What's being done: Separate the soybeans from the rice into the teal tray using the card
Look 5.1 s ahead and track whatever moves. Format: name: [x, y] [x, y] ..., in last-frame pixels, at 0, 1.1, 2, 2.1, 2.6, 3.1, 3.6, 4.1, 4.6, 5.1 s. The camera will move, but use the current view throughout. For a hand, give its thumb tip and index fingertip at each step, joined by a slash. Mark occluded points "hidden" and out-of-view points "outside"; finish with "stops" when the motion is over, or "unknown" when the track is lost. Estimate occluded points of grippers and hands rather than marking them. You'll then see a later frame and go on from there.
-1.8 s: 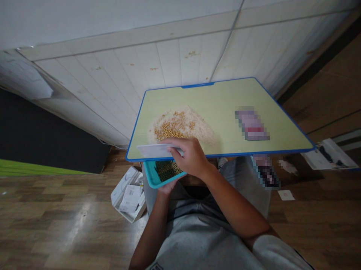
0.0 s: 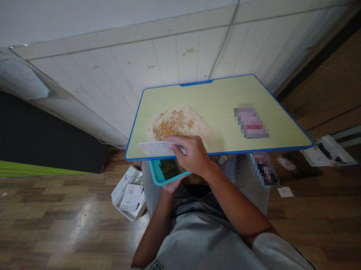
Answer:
white card: [160, 149] [160, 149] [161, 147] [161, 147] [162, 146] [163, 147] [166, 143] [192, 119] [184, 125] [184, 127]
teal plastic tray: [170, 168] [171, 168] [172, 168] [172, 168] [172, 168] [173, 168] [175, 168] [182, 167] stops
left hand: [161, 161]/[169, 152] [162, 160]/[169, 149] [163, 161]/[169, 150] [163, 161]/[170, 150] [162, 161]/[171, 150] [163, 163]/[171, 151] [164, 162]/[171, 151] [162, 162]/[178, 152] stops
right hand: [170, 146]/[157, 143] [171, 146]/[158, 142] [173, 144]/[160, 141] [173, 144]/[160, 140] [173, 144]/[160, 140] [173, 145]/[161, 140] [177, 142]/[166, 138] [201, 121]/[196, 114] [192, 124]/[185, 119] [193, 126]/[184, 121]

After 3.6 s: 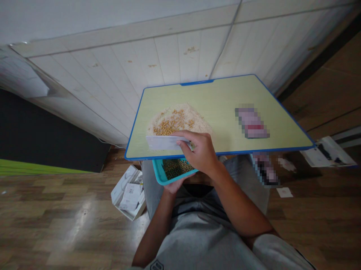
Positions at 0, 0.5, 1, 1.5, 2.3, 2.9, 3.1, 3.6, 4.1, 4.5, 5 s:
white card: [166, 143] [192, 118] [184, 124] [185, 127] [191, 134] [191, 137] [191, 138] [190, 142] [190, 145] [189, 145] [178, 145]
teal plastic tray: [175, 168] [182, 166] [182, 166] [182, 166] stops
left hand: [164, 161]/[171, 151] [162, 161]/[178, 151] [163, 160]/[177, 150] [163, 162]/[175, 152] [165, 162]/[177, 152] [166, 161]/[179, 153] [167, 161]/[179, 152] [167, 160]/[181, 152] [167, 161]/[180, 154] [169, 162]/[181, 155] [173, 162]/[181, 153]
right hand: [178, 141]/[166, 137] [202, 121]/[197, 113] [193, 124]/[186, 119] [193, 125]/[185, 120] [200, 131]/[194, 127] [201, 134]/[193, 131] [200, 135]/[193, 132] [200, 139]/[192, 136] [199, 141]/[192, 139] [198, 141]/[191, 139] [188, 142]/[179, 139]

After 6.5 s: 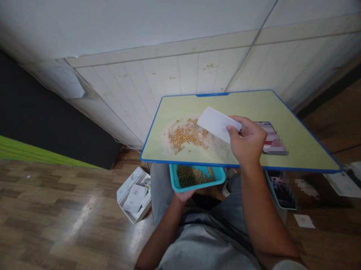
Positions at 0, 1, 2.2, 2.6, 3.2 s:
white card: [218, 124] [197, 135] [198, 137] [201, 134] [201, 135]
pile of yellow soybeans: [184, 136] [179, 137] stops
left hand: [177, 167]/[191, 161] [177, 167]/[188, 160] [179, 169]/[189, 160] [184, 170]/[192, 162] [184, 171]/[194, 162]
right hand: [228, 127]/[225, 119] [205, 135]/[197, 129] [207, 137]/[199, 132] [211, 135]/[204, 130] [210, 135]/[203, 130]

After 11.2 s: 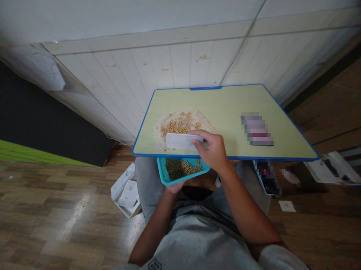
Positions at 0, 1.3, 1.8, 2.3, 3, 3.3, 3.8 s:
white card: [184, 141] [179, 145] [187, 137] [187, 136] [187, 134] [182, 140] [187, 135]
pile of yellow soybeans: [177, 127] [177, 129] [171, 131] [171, 132] [170, 132] [176, 124] [169, 131]

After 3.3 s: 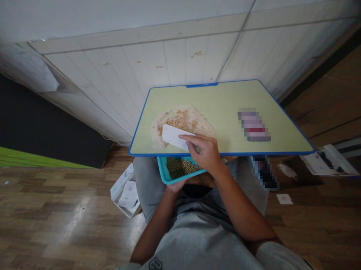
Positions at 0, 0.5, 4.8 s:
white card: [179, 138] [184, 133] [189, 125]
pile of yellow soybeans: [172, 122] [165, 130] [175, 130]
right hand: [189, 142]/[176, 138] [191, 138]/[179, 132] [199, 130]/[189, 118]

